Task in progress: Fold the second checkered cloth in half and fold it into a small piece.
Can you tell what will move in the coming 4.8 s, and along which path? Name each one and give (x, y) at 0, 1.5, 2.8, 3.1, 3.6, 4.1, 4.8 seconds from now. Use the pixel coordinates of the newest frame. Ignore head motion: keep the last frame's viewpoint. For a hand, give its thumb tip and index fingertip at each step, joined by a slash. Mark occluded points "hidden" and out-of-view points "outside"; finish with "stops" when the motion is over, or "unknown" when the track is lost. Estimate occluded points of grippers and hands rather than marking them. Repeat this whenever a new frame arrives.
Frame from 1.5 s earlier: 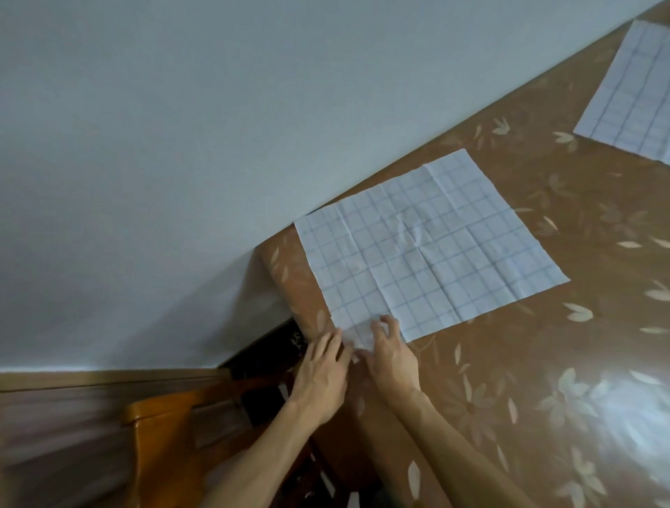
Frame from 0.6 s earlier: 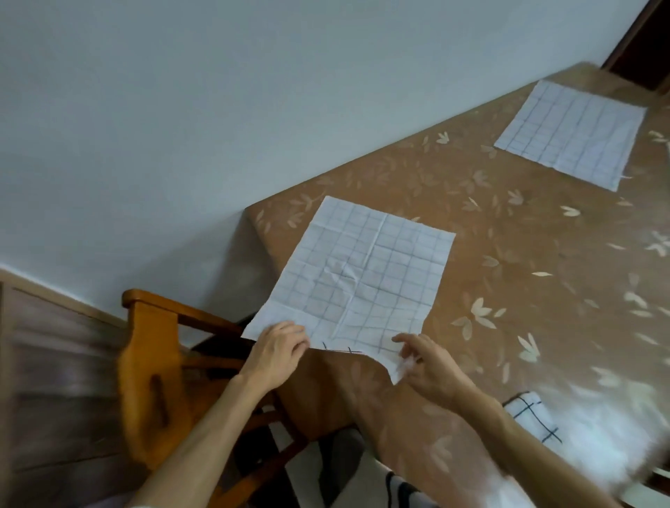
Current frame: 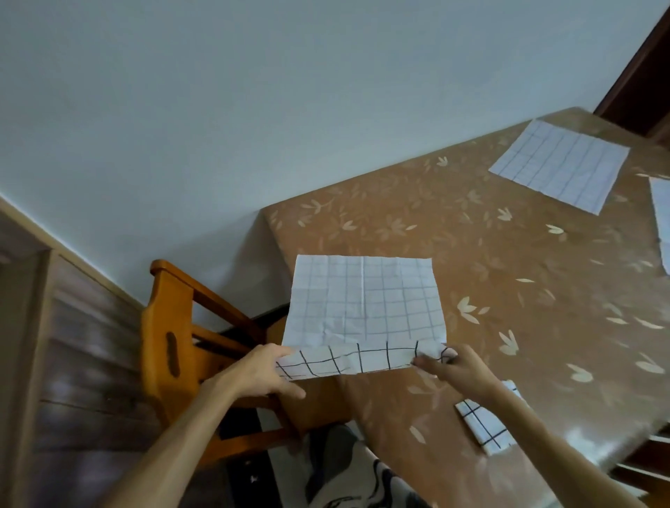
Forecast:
white checkered cloth: (363, 314) (380, 310) (392, 308) (394, 309) (392, 309) (390, 314) (359, 335)
left hand: (308, 396)/(309, 365) (310, 347)/(303, 332) (353, 331)/(348, 314) (386, 348)/(386, 323) (384, 354)/(386, 327) (391, 379)/(396, 337) (347, 366)/(344, 368)
right hand: (415, 360)/(431, 375) (455, 341)/(458, 343) (437, 330)/(437, 317) (406, 341)/(405, 318) (459, 341)/(476, 331) (441, 345)/(444, 358) (434, 363)/(452, 312)

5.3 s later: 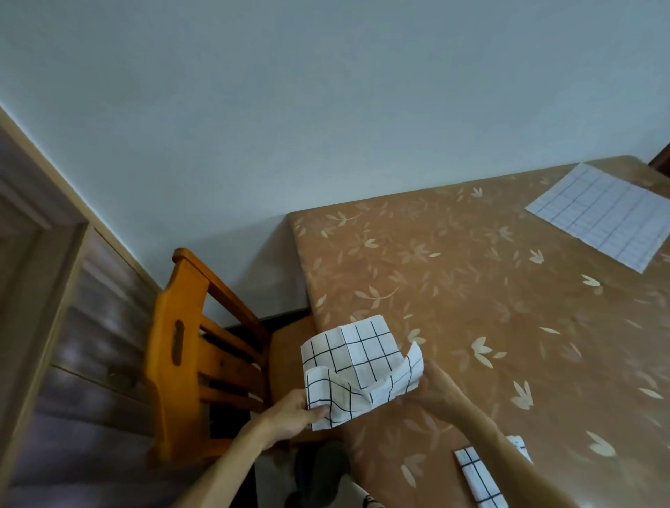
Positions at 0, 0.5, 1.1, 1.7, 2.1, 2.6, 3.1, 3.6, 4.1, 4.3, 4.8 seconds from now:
white checkered cloth: (358, 372) (375, 382) (360, 382) (363, 380) (360, 377) (380, 358) (379, 358) (374, 357) (376, 359) (375, 361) (348, 337)
left hand: (330, 408)/(338, 402) (317, 417)/(317, 414) (318, 423)/(313, 421) (319, 400)/(318, 401) (311, 396)/(310, 398) (333, 369)/(328, 358) (345, 364)/(340, 339) (363, 373)/(349, 336) (332, 365)/(322, 367) (327, 367)/(320, 370) (314, 327)/(327, 338)
right hand: (396, 400)/(395, 377) (412, 401)/(416, 399) (401, 402)/(403, 378) (421, 414)/(421, 391) (411, 411)/(416, 390) (440, 387)/(442, 382) (384, 381)/(382, 361) (393, 370)/(405, 343) (382, 385)/(385, 371) (361, 432)/(365, 389) (381, 359)/(384, 374)

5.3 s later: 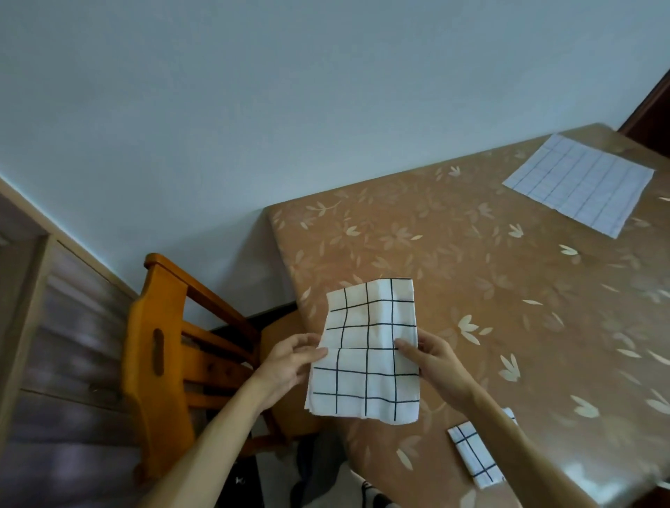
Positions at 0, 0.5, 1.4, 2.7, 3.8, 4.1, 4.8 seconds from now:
white checkered cloth: (366, 351) (375, 361) (381, 368) (382, 365) (376, 383) (376, 382) (374, 371)
left hand: (327, 351)/(324, 341) (343, 356)/(341, 351) (335, 340)/(346, 343) (373, 375)/(374, 343) (341, 410)/(361, 392) (349, 406)/(361, 391) (351, 383)/(352, 381)
right hand: (399, 342)/(388, 336) (410, 360)/(401, 348) (417, 349)/(413, 338) (413, 381)/(412, 344) (424, 399)/(409, 391) (411, 395)/(399, 359) (405, 386)/(402, 388)

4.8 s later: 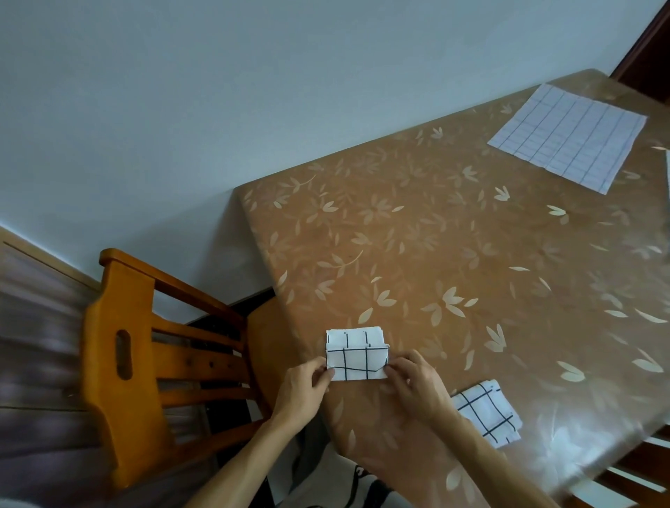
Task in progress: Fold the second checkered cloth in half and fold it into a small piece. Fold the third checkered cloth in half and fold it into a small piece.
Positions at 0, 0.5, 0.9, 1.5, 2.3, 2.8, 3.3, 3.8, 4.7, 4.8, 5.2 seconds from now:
white checkered cloth: (356, 354) (356, 352) (358, 349) (355, 347) (357, 350) (422, 322) stops
left hand: (332, 369)/(333, 365) (331, 355)/(326, 349) (355, 373)/(361, 350) (354, 379)/(353, 354) (339, 358)/(337, 334) (401, 346)/(397, 337) (408, 341)/(409, 316) (409, 346)/(406, 311) (340, 377)/(339, 366) (347, 386)/(346, 374) (430, 469)/(427, 448)
right hand: (388, 367)/(385, 369) (389, 353)/(393, 370) (386, 352)/(390, 365) (360, 361)/(358, 333) (367, 382)/(369, 351) (447, 349)/(437, 334) (434, 339)/(428, 321) (426, 332)/(440, 304) (421, 385)/(408, 373) (426, 397)/(412, 386) outside/(525, 501)

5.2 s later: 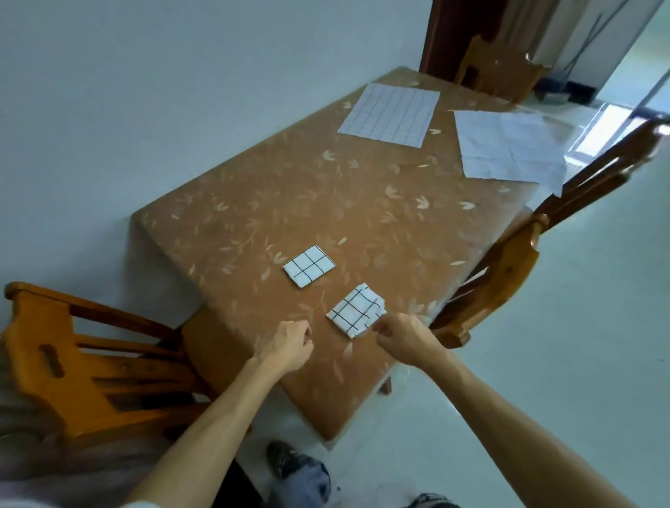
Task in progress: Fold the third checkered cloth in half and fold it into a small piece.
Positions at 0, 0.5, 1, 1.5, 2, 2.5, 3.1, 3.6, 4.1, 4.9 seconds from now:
white checkered cloth: (509, 149) (509, 149) (509, 149) (509, 149) (509, 149) (497, 160) (494, 167) (467, 181) (447, 202) (442, 216)
left hand: (310, 335)/(310, 328) (419, 340)/(416, 337) (492, 258)/(489, 259) (517, 205)/(514, 210) (533, 171)/(529, 176) (495, 162)/(483, 164) (480, 173)/(476, 170) (480, 201)/(475, 192) (479, 225)/(473, 230) (435, 204)/(443, 211)
right hand: (382, 333)/(372, 329) (501, 354)/(486, 354) (570, 282)/(557, 278) (581, 213)/(567, 214) (573, 165)/(569, 168) (566, 163)/(566, 162) (561, 156)/(550, 152) (542, 149)/(528, 152) (527, 172)/(523, 173) (503, 161)/(509, 172)

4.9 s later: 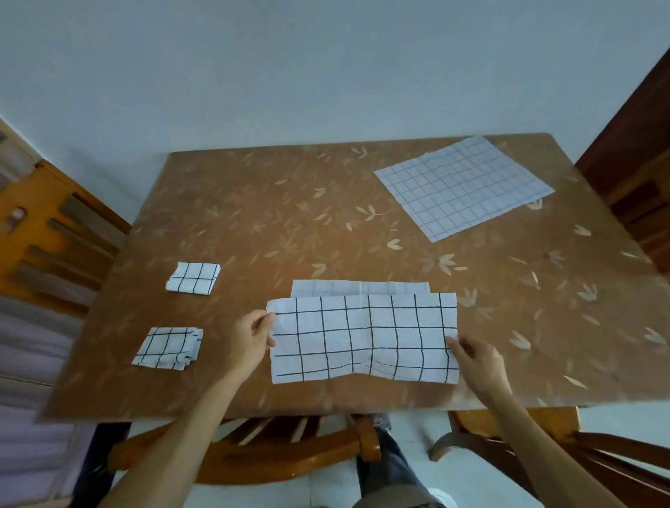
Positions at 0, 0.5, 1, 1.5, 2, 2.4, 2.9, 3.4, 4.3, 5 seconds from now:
white checkered cloth: (363, 333) (364, 329) (361, 329) (363, 331) (363, 331) (363, 329) (351, 330) (314, 338) (302, 352) (311, 354)
left hand: (270, 316)/(275, 330) (319, 318)/(312, 306) (354, 333)/(345, 315) (348, 338)/(332, 311) (322, 346)/(301, 321) (330, 356)/(330, 333) (358, 384)/(357, 349) (297, 389)/(325, 368) (262, 368)/(265, 365) (265, 351)/(257, 349)
right hand: (450, 336)/(451, 356) (429, 311)/(435, 323) (396, 328)/(397, 311) (391, 352)/(396, 324) (393, 354)/(397, 326) (440, 344)/(446, 338) (406, 378)/(418, 368) (362, 385)/(378, 335) (341, 359)/(347, 338) (354, 357)/(357, 333)

